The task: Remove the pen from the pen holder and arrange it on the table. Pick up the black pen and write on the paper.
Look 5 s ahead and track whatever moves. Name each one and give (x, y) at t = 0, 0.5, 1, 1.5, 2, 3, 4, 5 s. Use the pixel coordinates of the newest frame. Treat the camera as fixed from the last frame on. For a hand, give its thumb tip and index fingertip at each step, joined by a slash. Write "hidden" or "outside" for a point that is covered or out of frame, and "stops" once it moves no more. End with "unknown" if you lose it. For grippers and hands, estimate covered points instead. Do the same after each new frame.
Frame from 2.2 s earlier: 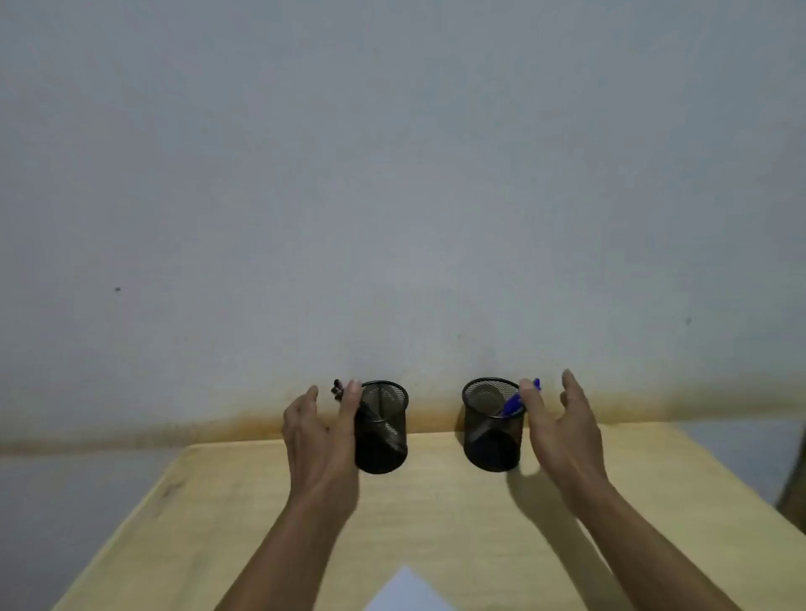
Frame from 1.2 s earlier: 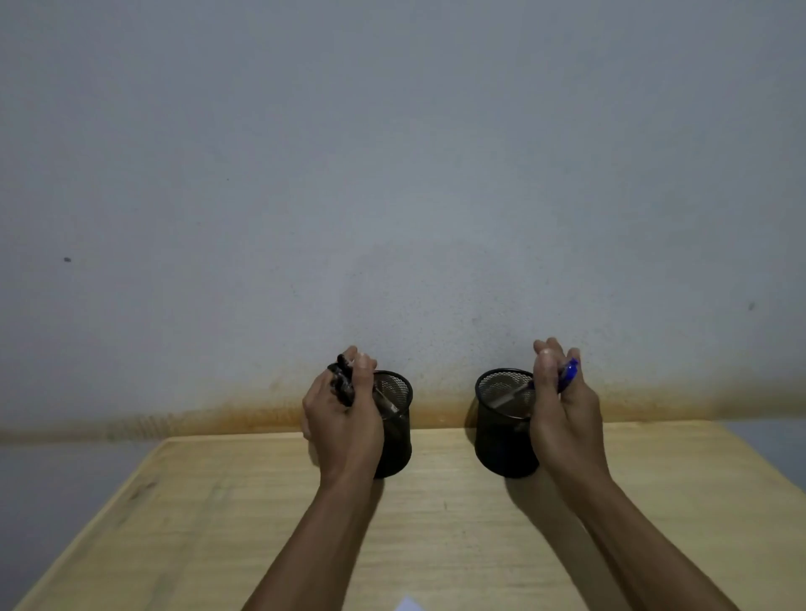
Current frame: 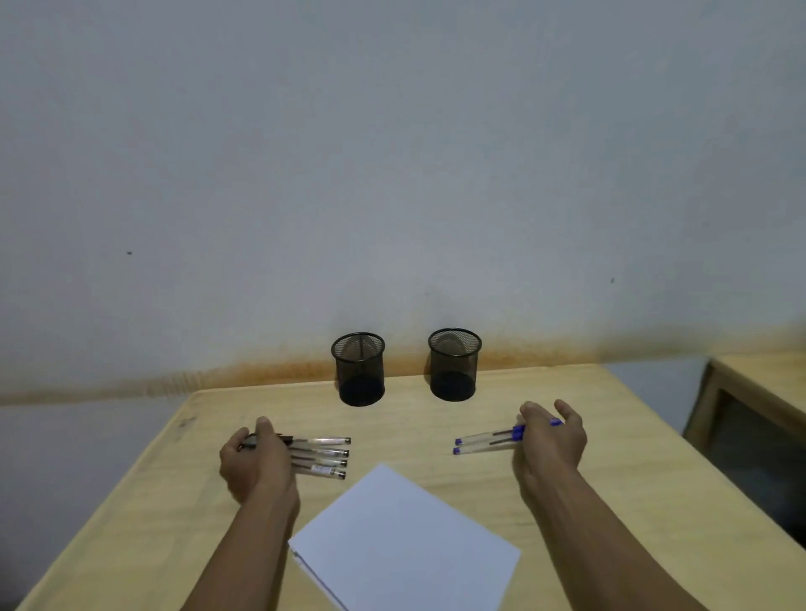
black gel pen with clear barrel: (302, 441) (315, 427) (315, 427) (315, 427) (322, 417) (424, 415) (418, 445) (390, 510)
left hand: (265, 417)/(250, 428) (267, 414)/(256, 423) (266, 414)/(243, 414) (267, 474)/(222, 456) (265, 475)/(220, 458) (389, 445)/(392, 441) (306, 512)/(310, 478) (319, 562)/(338, 493)
right hand: (523, 406)/(549, 400) (526, 404)/(548, 395) (497, 400)/(515, 378) (326, 419)/(336, 409) (347, 416)/(346, 427) (403, 421)/(404, 427) (359, 472)/(370, 466) (321, 541)/(337, 535)

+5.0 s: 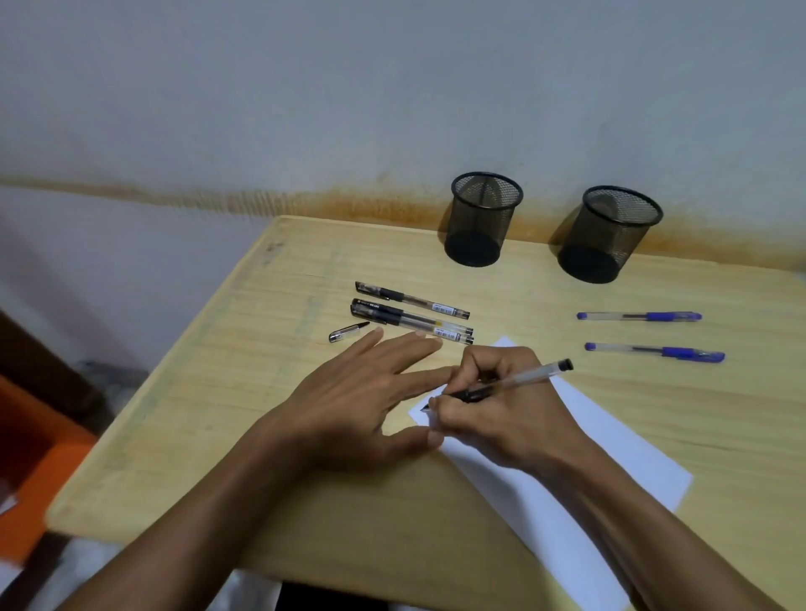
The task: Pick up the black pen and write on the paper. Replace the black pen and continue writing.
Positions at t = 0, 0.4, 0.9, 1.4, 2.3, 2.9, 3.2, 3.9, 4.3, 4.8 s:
black gel pen with clear barrel: (501, 384) (491, 386) (496, 380) (497, 379) (503, 376) (572, 369) (601, 397) (717, 351) (689, 352) (655, 346)
clear pen cap with black clip: (348, 333) (348, 333) (348, 333) (348, 333) (348, 333) (349, 332) (361, 333) (540, 357) (560, 362) hidden
left hand: (442, 426)/(461, 358) (438, 424)/(456, 362) (439, 426)/(457, 359) (441, 426)/(458, 358) (439, 428)/(456, 358) (350, 336)/(335, 323) (353, 334)/(346, 339) (516, 350)/(531, 350) (543, 354)/(554, 355) (541, 337)/(527, 353)
right hand: (439, 403)/(460, 402) (432, 404)/(448, 407) (437, 406)/(449, 405) (443, 405)/(455, 403) (442, 399)/(466, 401) (492, 371)/(507, 374) (516, 401)/(530, 397) (668, 348)/(639, 340) (662, 354)/(634, 346) (683, 355)/(687, 340)

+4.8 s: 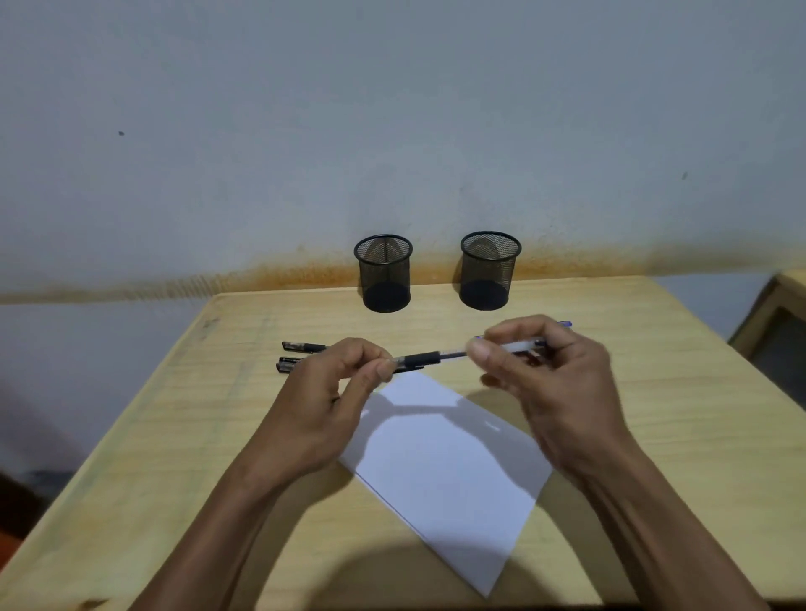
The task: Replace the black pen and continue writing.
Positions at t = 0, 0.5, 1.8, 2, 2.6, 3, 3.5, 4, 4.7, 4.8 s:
black gel pen with clear barrel: (463, 353) (429, 341) (433, 352) stops
black gel pen with white label: (315, 348) (315, 348) (327, 348) (333, 330) (427, 337) (457, 318) (458, 340) (436, 351) (388, 397) (388, 398)
clear pen cap with black clip: hidden hidden hidden hidden hidden (394, 362) (302, 401) (275, 396) stops
left hand: (389, 361)/(393, 376) (372, 354)/(362, 347) (298, 385)/(261, 362) (297, 386)/(262, 370) (378, 370)/(383, 364) (380, 364)/(385, 370) (299, 399)/(294, 399) (303, 392)/(282, 371) (364, 461)/(356, 409) (362, 462)/(355, 411)
right hand: (471, 355)/(482, 344) (435, 348)/(441, 350) (349, 341)/(358, 344) (363, 329)/(370, 333) (446, 320)/(456, 307) (440, 315)/(432, 324) (437, 336)/(431, 347) (422, 349)/(417, 364) (362, 427)/(368, 423) (360, 427)/(368, 424)

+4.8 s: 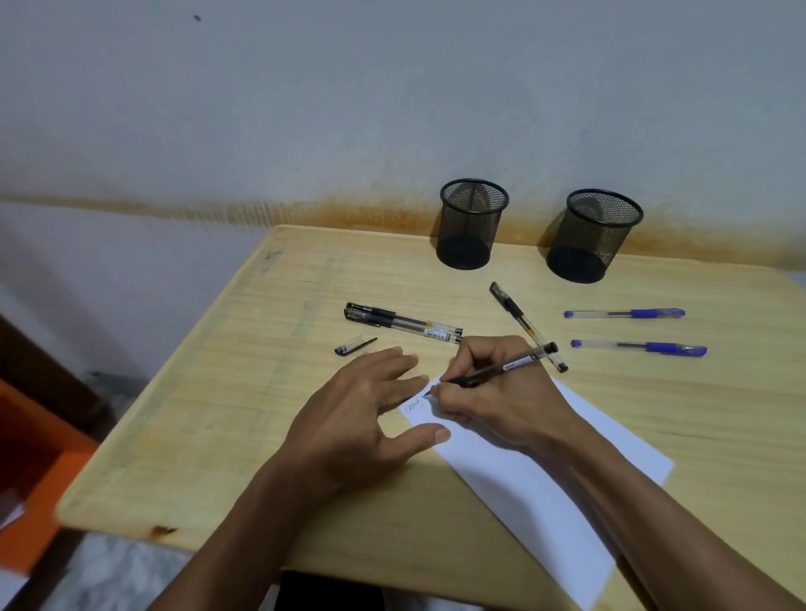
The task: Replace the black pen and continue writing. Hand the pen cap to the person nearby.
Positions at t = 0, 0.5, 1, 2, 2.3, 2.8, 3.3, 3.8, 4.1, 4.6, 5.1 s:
black gel pen with white label: (494, 370) (494, 366) (497, 363) (524, 354) (515, 357) (554, 336) (700, 334) (651, 339) (757, 341) outside outside
clear pen cap with black clip: (355, 346) (355, 346) (355, 346) (355, 346) (367, 345) (391, 332) (566, 354) (569, 359) hidden hidden hidden
left hand: (444, 432)/(431, 373) (447, 433)/(430, 374) (446, 432)/(428, 373) (399, 363)/(385, 354) (348, 338)/(337, 349) (381, 334)/(382, 338) (524, 356)/(540, 343) (535, 360)/(550, 352) (623, 362)/(655, 351) outside outside
right hand: (439, 393)/(451, 392) (441, 394)/(453, 390) (445, 389)/(458, 387) (464, 363)/(476, 367) (459, 368)/(466, 363) (503, 339)/(507, 320) (646, 325)/(633, 324) (600, 337)/(601, 343) (743, 348)/(719, 313) outside outside

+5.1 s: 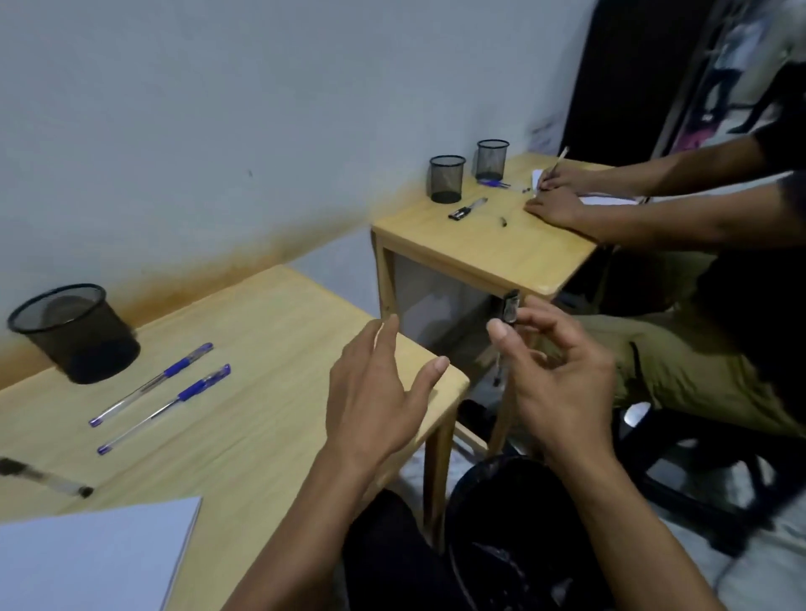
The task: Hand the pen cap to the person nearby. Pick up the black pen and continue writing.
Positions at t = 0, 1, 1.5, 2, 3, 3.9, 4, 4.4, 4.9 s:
left hand: (443, 356)/(394, 311) (454, 373)/(405, 341) (444, 359)/(406, 333) (205, 396)/(171, 354) outside outside outside outside outside
right hand: (495, 325)/(507, 316) (525, 442)/(549, 429) (520, 396)/(541, 375) (254, 358)/(254, 343) outside outside outside outside outside

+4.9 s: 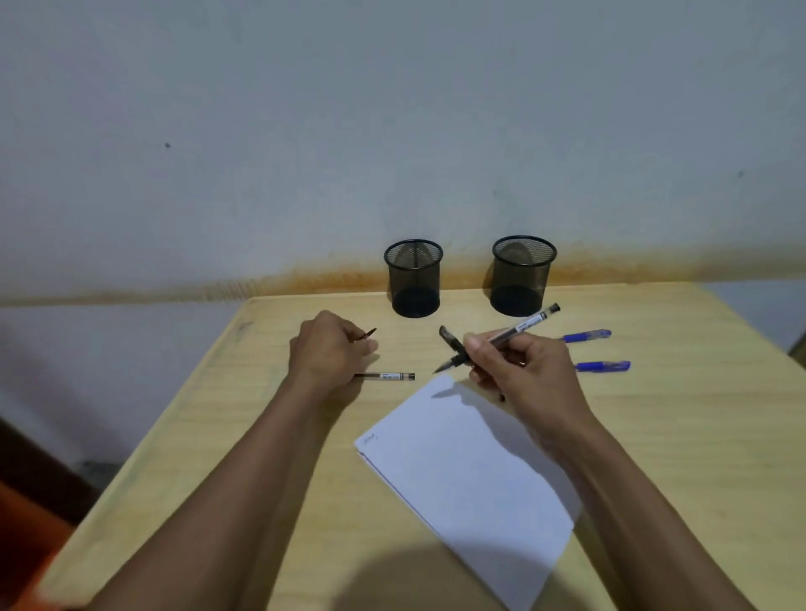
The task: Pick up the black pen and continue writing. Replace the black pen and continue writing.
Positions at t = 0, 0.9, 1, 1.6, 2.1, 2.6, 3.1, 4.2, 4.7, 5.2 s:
black gel pen with white label: (499, 339) (441, 388) (431, 389) (415, 402) (417, 400) (417, 400) (422, 399) (471, 376) (530, 415) (531, 410)
clear pen cap with black clip: (364, 335) (371, 351) stops
left hand: (375, 341)/(367, 343) (391, 460)/(393, 412) (390, 461)/(394, 415) (386, 457)/(395, 414) (384, 457)/(394, 414) (385, 457)/(395, 413) (385, 456)/(394, 413) (338, 385)/(336, 371) (332, 383)/(337, 373) (374, 340)/(369, 341)
right hand: (472, 338)/(468, 348) (403, 421)/(406, 409) (401, 423)/(404, 414) (392, 429)/(407, 428) (395, 434)/(410, 428) (398, 433)/(412, 428) (401, 430)/(417, 426) (420, 384)/(434, 382) (467, 420)/(470, 409) (463, 414)/(465, 404)

